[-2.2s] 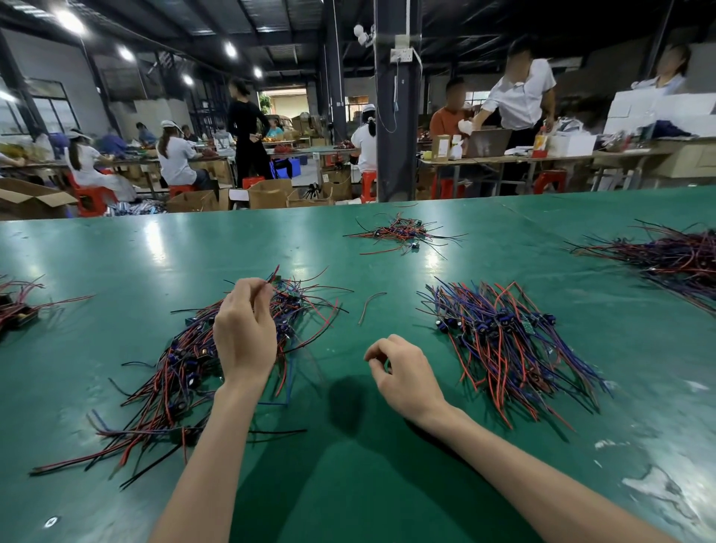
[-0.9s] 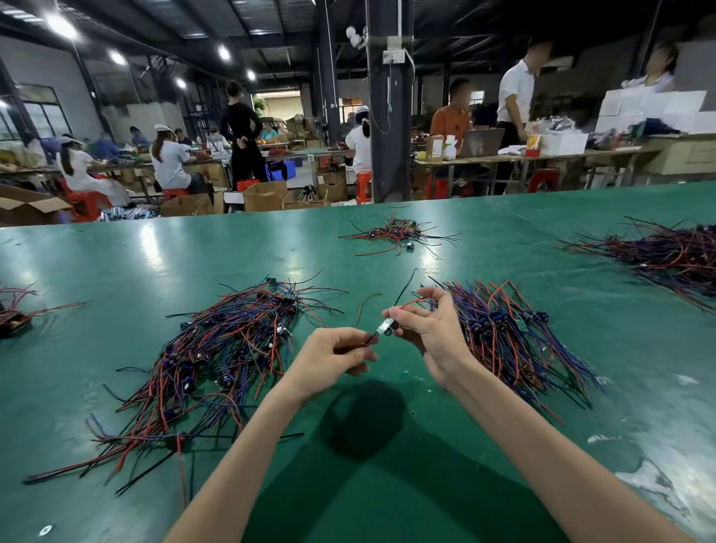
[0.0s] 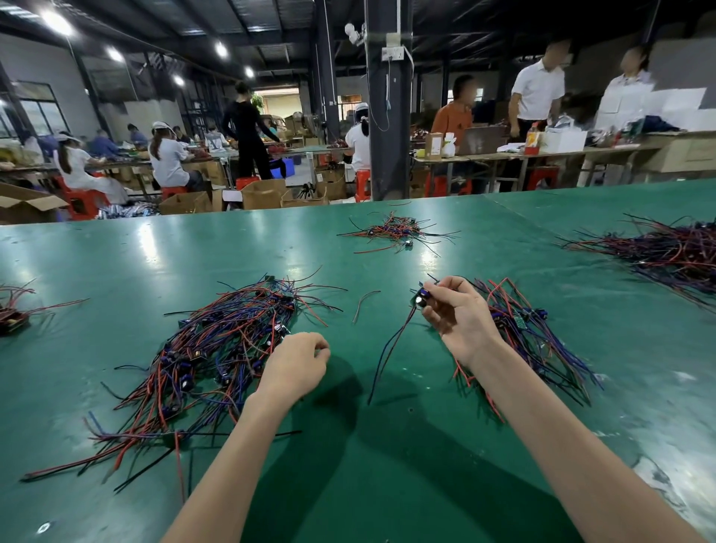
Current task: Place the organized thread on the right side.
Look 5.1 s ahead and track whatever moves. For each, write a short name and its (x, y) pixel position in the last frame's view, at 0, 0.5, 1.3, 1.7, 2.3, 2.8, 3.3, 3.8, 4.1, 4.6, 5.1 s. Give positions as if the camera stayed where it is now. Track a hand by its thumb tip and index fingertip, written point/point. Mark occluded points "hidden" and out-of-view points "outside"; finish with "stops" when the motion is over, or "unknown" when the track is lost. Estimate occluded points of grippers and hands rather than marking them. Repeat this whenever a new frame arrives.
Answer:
small circuit module with red, black and blue wires: (421, 299) (378, 338) (378, 344) (383, 356) (378, 369) (377, 378) (379, 385) (374, 384) (377, 389) (375, 386) (368, 386)
left hand: (325, 345)/(327, 346) (387, 350)/(395, 350) (387, 358)/(398, 363) (386, 348)/(399, 357) (385, 355)/(394, 357) (385, 361)/(389, 364) (394, 371)/(394, 374) (388, 366)/(382, 376) (393, 374)/(386, 379) (391, 372)/(387, 376) (385, 371)/(379, 377)
right hand: (423, 286)/(442, 286) (379, 319)/(404, 317) (378, 330)/(375, 327) (374, 337)/(377, 332) (370, 339)/(380, 339) (369, 345)/(369, 349) (365, 355)/(368, 355) (362, 350)/(377, 350) (380, 333)/(389, 334) (404, 311)/(411, 319) (398, 297)/(405, 308)

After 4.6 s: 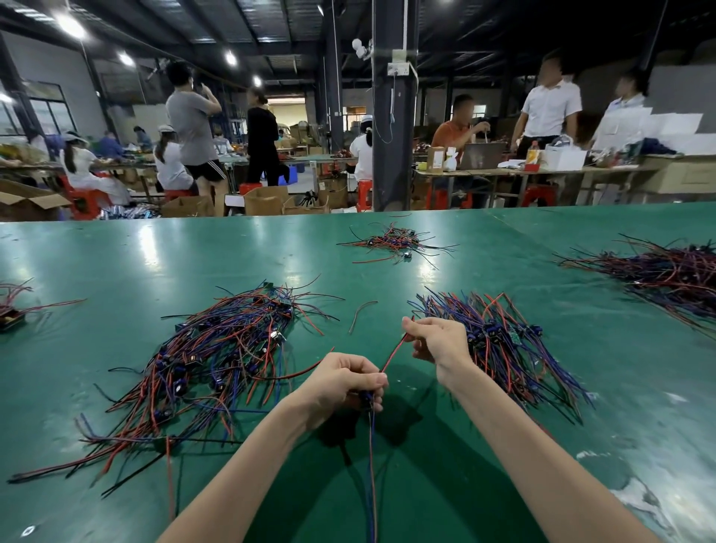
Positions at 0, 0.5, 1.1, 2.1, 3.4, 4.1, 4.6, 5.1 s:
small circuit module with red, black and blue wires: (368, 397) (360, 396) (369, 400) (373, 409) (363, 392) (374, 421) (344, 365) (350, 356)
left hand: (384, 383)/(380, 388) (378, 382)/(371, 388) (390, 386)/(380, 388) (393, 391)/(377, 388) (381, 374)/(375, 378) (397, 408)/(393, 410) (349, 341)/(347, 347) (355, 336)/(361, 344)
right hand: (399, 323)/(406, 331) (394, 309)/(400, 320) (404, 310)/(413, 321) (401, 317)/(410, 328) (367, 338)/(375, 348) (390, 330)/(400, 342) (352, 355)/(356, 375) (351, 363)/(353, 372)

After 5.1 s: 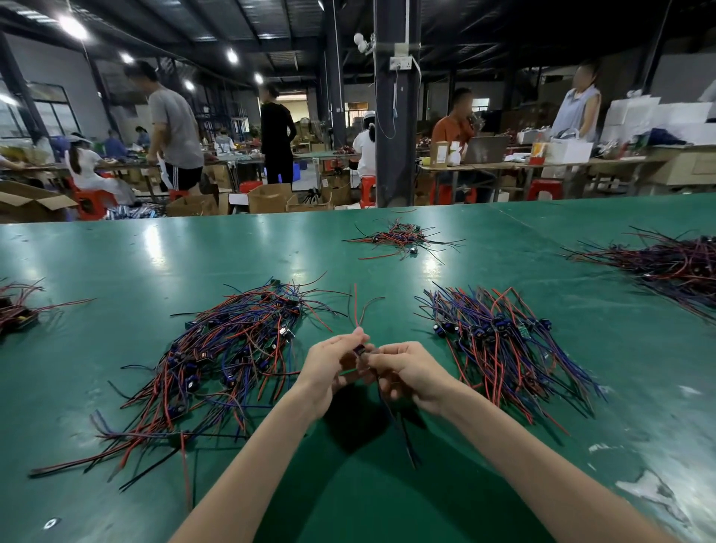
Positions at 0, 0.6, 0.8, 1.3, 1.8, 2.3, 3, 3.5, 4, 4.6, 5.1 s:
small circuit module with red, black and blue wires: (360, 352) (366, 345) (363, 344) (358, 344) (357, 342) (353, 340) (346, 343) (339, 341) (336, 340) (334, 340) (328, 337)
left hand: (365, 331)/(371, 339) (377, 356)/(381, 340) (376, 353)/(376, 340) (372, 355)/(370, 340) (374, 353)/(367, 340) (366, 351)/(362, 341) (357, 351)/(353, 343) (351, 347)/(347, 341) (349, 347)/(345, 340) (348, 345)/(342, 339) (343, 342)/(337, 338)
right hand: (362, 358)/(364, 367) (372, 366)/(365, 370) (372, 371)/(360, 372) (365, 374)/(364, 375) (362, 373)/(361, 377) (360, 371)/(362, 380) (359, 383)/(363, 390) (359, 397)/(362, 397) (363, 408)/(368, 407) (365, 412)/(374, 416) (371, 409)/(360, 417)

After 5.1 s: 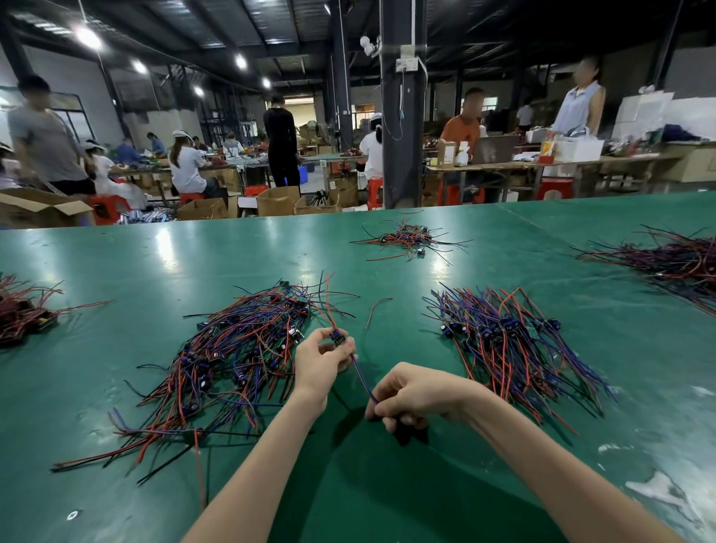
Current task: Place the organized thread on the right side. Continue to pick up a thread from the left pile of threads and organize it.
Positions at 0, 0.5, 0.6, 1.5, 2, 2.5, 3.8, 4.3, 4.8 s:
small circuit module with red, black and blue wires: (337, 337) (333, 336) (332, 336) (362, 338) (361, 338) (328, 330) (362, 339) (382, 322) (479, 316)
left hand: (351, 343)/(345, 338) (347, 340)/(341, 338) (347, 340)/(341, 337) (378, 346)/(373, 340) (376, 347)/(371, 340) (344, 334)/(338, 327) (378, 346)/(376, 339) (377, 335)/(380, 316) (359, 347)/(363, 343)
right hand: (379, 409)/(368, 417) (381, 409)/(367, 420) (382, 408)/(366, 416) (368, 364)/(372, 377) (370, 364)/(374, 382) (360, 386)/(370, 405) (367, 366)/(373, 378) (386, 346)/(388, 357) (483, 321)/(483, 336)

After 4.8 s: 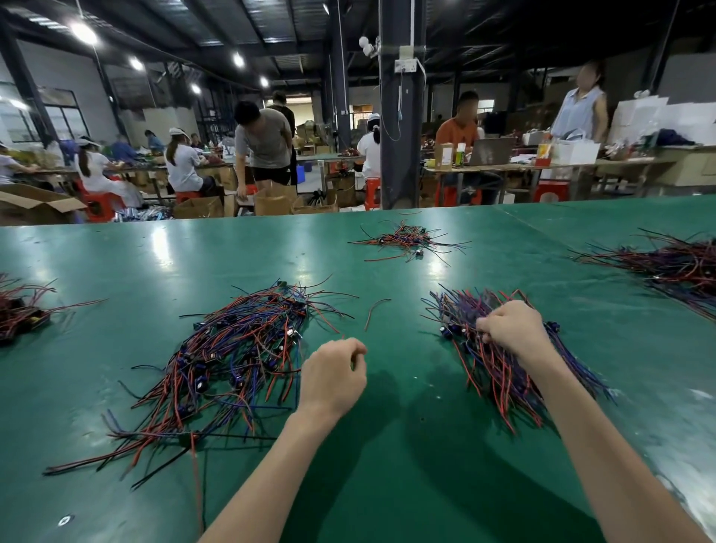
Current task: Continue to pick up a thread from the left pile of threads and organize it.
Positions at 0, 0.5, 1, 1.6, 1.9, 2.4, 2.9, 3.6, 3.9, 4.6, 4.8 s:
small circuit module with red, black and blue wires: (292, 334) (292, 334) (289, 339) (293, 343) (299, 310) (359, 351) (385, 346) (381, 358) (380, 359) (385, 369) (386, 380)
left hand: (358, 349)/(362, 344) (298, 351)/(304, 340) (285, 338)/(284, 336) (295, 332)/(288, 361) (302, 311)/(297, 343) (362, 324)/(361, 329) (365, 357)/(374, 353) (381, 358)/(382, 361) (384, 366)/(381, 363) (386, 379)/(400, 367) (391, 372)/(403, 376)
right hand: (483, 323)/(482, 338) (443, 319)/(449, 321) (383, 365)/(384, 370) (384, 366)/(384, 375) (380, 368)/(380, 375) (343, 387)/(343, 383) (391, 344)/(387, 338) (382, 353)/(385, 349) (383, 351)/(388, 349) (400, 332)/(411, 332) (400, 331)/(411, 331)

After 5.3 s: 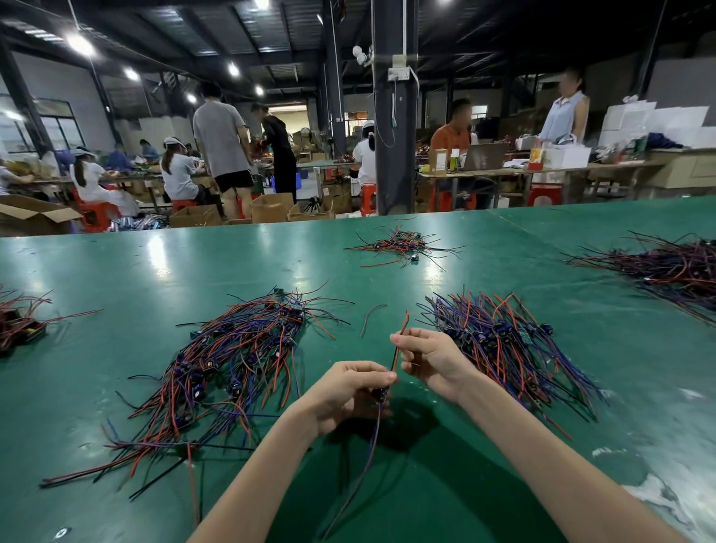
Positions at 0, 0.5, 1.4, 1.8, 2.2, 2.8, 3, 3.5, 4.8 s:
small circuit module with red, black and blue wires: (380, 393) (378, 393) (369, 381) (374, 388) (373, 390) (373, 391) (374, 391) (377, 389) (385, 398)
left hand: (397, 381)/(397, 385) (399, 383)/(396, 388) (386, 368)/(378, 373) (391, 375)/(391, 377) (389, 378)/(388, 376) (390, 382)/(397, 380) (384, 380)/(391, 380) (389, 374)/(388, 386) (401, 389)/(394, 399)
right hand: (387, 342)/(396, 339) (384, 348)/(396, 341) (379, 348)/(372, 355) (371, 356)/(377, 361) (371, 358)/(377, 364) (368, 361)/(385, 365) (369, 362)/(385, 360) (373, 348)/(393, 350) (410, 321)/(422, 333)

